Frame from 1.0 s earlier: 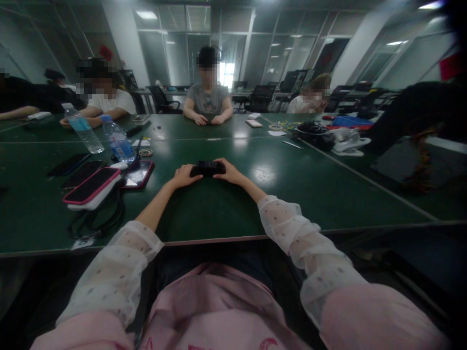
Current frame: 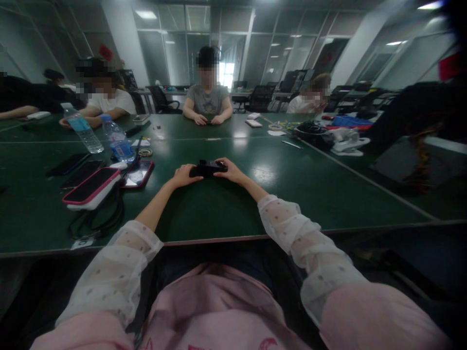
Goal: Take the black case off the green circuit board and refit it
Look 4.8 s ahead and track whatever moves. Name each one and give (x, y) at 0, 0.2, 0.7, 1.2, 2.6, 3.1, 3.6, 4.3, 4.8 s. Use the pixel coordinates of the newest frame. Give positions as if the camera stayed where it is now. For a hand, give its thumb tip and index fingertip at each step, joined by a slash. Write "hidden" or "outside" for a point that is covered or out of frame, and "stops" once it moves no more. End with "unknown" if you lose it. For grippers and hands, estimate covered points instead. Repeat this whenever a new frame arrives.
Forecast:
black plastic case: (209, 167) (209, 167) (216, 159) (248, 146) (252, 157) (244, 149) (215, 157) (210, 168) (209, 168)
right hand: (214, 175)/(215, 163) (214, 175)/(215, 162) (217, 167)/(220, 154) (247, 152)/(257, 145) (248, 161)/(261, 154) (243, 156)/(252, 149) (217, 165)/(219, 152) (215, 177)/(214, 163) (215, 178)/(214, 163)

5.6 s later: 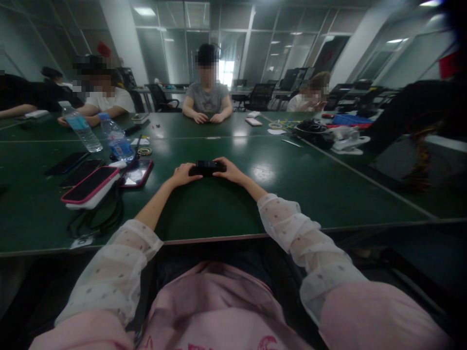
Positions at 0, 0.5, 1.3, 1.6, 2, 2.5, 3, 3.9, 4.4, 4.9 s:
black plastic case: (209, 167) (209, 166) (211, 162) (218, 153) (248, 145) (248, 156) (246, 156) (218, 152) (209, 163) (208, 167)
right hand: (214, 175)/(214, 162) (214, 174)/(214, 161) (214, 170)/(216, 156) (219, 160)/(224, 148) (246, 152)/(256, 145) (244, 162)/(260, 153) (248, 154)/(266, 146) (220, 159)/(224, 147) (214, 171)/(214, 158) (214, 176)/(213, 162)

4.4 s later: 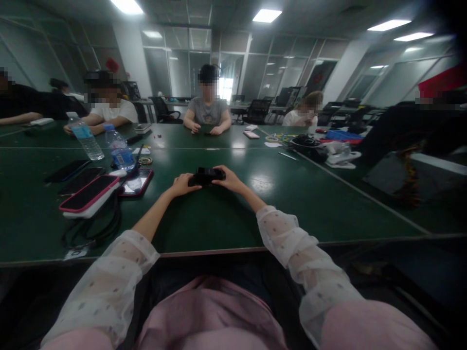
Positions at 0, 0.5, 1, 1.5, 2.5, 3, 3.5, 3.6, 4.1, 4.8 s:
black plastic case: (209, 175) (208, 179) (208, 178) (215, 167) (252, 169) (252, 167) (229, 160) (220, 164) (210, 175) (208, 178)
right hand: (213, 183)/(213, 170) (213, 187)/(212, 173) (213, 186)/(213, 172) (218, 174)/(220, 164) (250, 172)/(261, 167) (250, 170)/(261, 166) (230, 166)/(234, 157) (222, 170)/(225, 159) (213, 181)/(213, 168) (213, 185)/(212, 172)

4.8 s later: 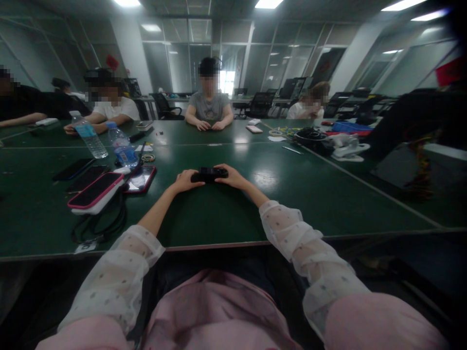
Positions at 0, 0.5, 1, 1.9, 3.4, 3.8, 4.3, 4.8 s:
black plastic case: (211, 174) (210, 174) (211, 173) (221, 159) (247, 163) (248, 163) (240, 155) (215, 166)
right hand: (216, 181)/(215, 168) (216, 182)/(215, 168) (216, 181)/(216, 168) (222, 166)/(228, 155) (246, 160)/(258, 153) (246, 167)/(252, 158) (239, 161)/(246, 153) (218, 173)/(218, 160)

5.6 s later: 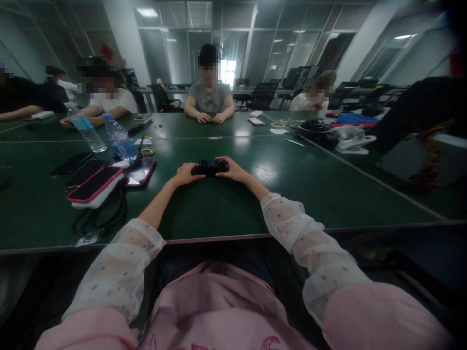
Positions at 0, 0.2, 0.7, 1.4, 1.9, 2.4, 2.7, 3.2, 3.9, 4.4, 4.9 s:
black plastic case: (212, 167) (212, 167) (212, 168) (212, 167) (212, 167) (217, 159) (231, 147) (247, 156) (245, 156) (246, 156) (228, 151)
right hand: (217, 176)/(216, 159) (216, 176)/(216, 161) (217, 176)/(216, 162) (217, 175)/(216, 161) (217, 174)/(217, 161) (219, 167)/(221, 154) (229, 155)/(238, 147) (243, 161)/(253, 153) (240, 155)/(248, 147) (242, 160)/(250, 151) (228, 156)/(232, 146)

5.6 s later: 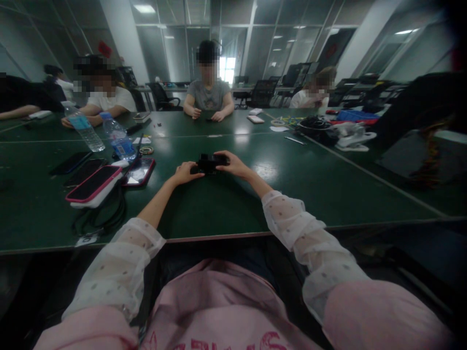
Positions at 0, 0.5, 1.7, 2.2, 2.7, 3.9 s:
black plastic case: (212, 161) (210, 166) (210, 166) (210, 166) (210, 166) (246, 145)
right hand: (216, 169)/(214, 155) (216, 176)/(213, 159) (215, 174)/(215, 158) (215, 174)/(214, 159) (215, 174)/(215, 159) (245, 152)/(253, 143)

